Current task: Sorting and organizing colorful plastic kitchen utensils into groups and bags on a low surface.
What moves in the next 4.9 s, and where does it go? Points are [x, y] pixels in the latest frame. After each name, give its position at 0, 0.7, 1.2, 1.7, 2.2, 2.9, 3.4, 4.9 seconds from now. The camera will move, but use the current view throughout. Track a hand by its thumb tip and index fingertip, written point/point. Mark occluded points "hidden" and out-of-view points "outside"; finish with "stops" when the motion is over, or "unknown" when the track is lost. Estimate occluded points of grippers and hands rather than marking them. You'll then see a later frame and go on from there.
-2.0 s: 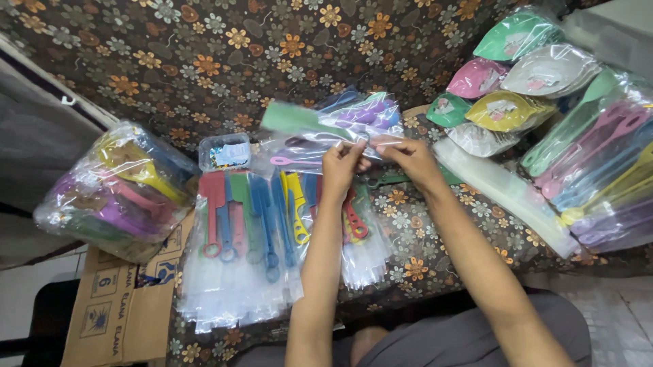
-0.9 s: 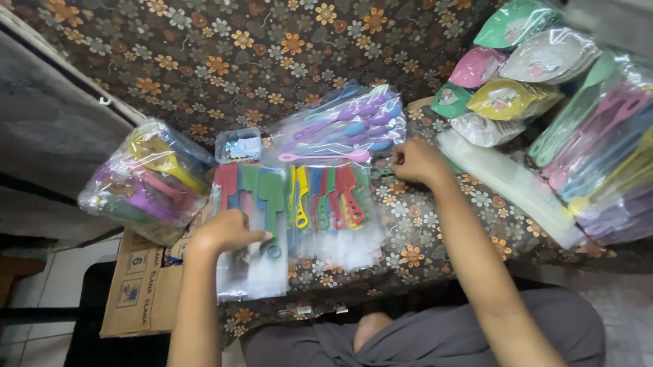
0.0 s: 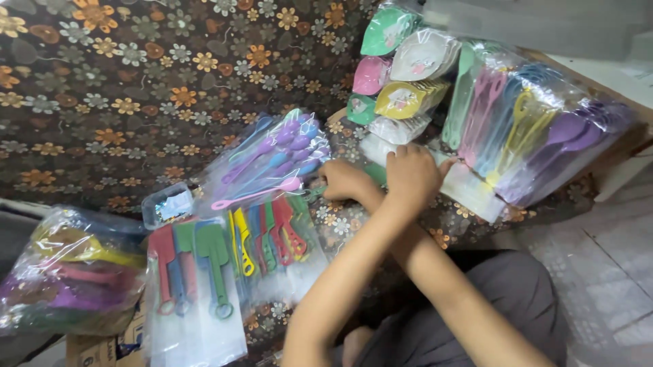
green plastic spatula: [371, 174] [331, 165] [342, 161] [335, 163] [326, 167] [327, 162] [347, 131] [291, 155]
clear plastic sleeve: [449, 178] [415, 138] [255, 138] [253, 152] [270, 163] [267, 166] [260, 165] [272, 166]
left hand: [454, 163]/[422, 156] [403, 136]/[397, 130] [235, 148]/[242, 142] [221, 177]/[266, 143] [272, 158]/[274, 153] [266, 159]/[270, 162] [246, 165]/[256, 166] [260, 161]/[262, 163]
right hand: [331, 191]/[328, 188] [328, 167]/[328, 158] [362, 104]/[343, 116] [330, 130]/[332, 125] [315, 153]/[317, 147] [320, 132]/[319, 153] [392, 106]/[360, 120] [338, 126]/[347, 121]

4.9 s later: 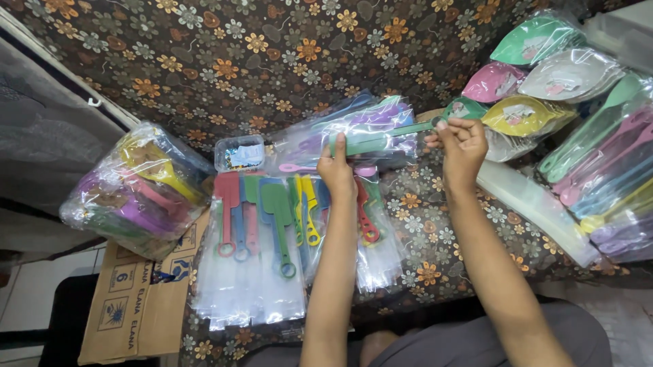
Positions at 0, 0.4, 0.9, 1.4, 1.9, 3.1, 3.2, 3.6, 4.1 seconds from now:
green plastic spatula: [386, 137] [342, 136] [321, 100] [262, 91] [279, 220] [287, 245] [287, 245] [302, 237] [316, 237]
clear plastic sleeve: [342, 145] [335, 138] [329, 107] [266, 101] [281, 244] [287, 270] [287, 270] [307, 260] [323, 257]
left hand: [341, 135]/[341, 139] [355, 133]/[361, 149] [369, 121]/[370, 142] [295, 154]/[286, 177] [290, 247]/[260, 249] [300, 201]/[299, 202] [295, 212]/[292, 211] [316, 227]/[311, 204] [339, 225]/[329, 205]
right hand: [441, 122]/[451, 120] [402, 140]/[405, 127] [391, 147]/[386, 159] [381, 162]/[383, 174] [369, 172]/[375, 171] [370, 182]/[386, 179] [368, 184]/[381, 183] [333, 195]/[352, 183] [329, 197]/[355, 172]

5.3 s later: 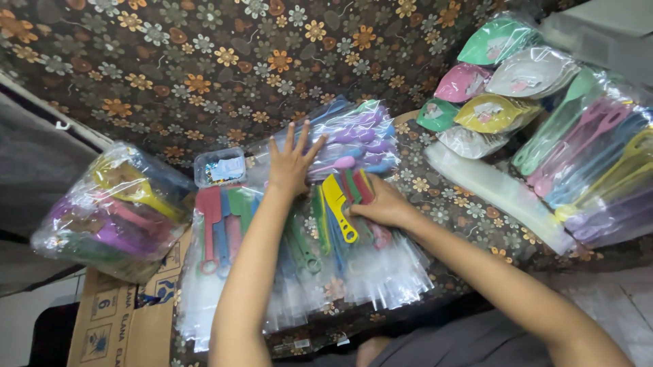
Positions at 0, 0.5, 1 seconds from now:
stack of bagged pastel spoons: [332, 141] [332, 140] [317, 142]
left hand: [305, 194]/[326, 137] [315, 186]/[309, 126] [305, 192]/[298, 133]
right hand: [344, 212]/[359, 175] [387, 169]/[405, 111] [376, 170]/[374, 124]

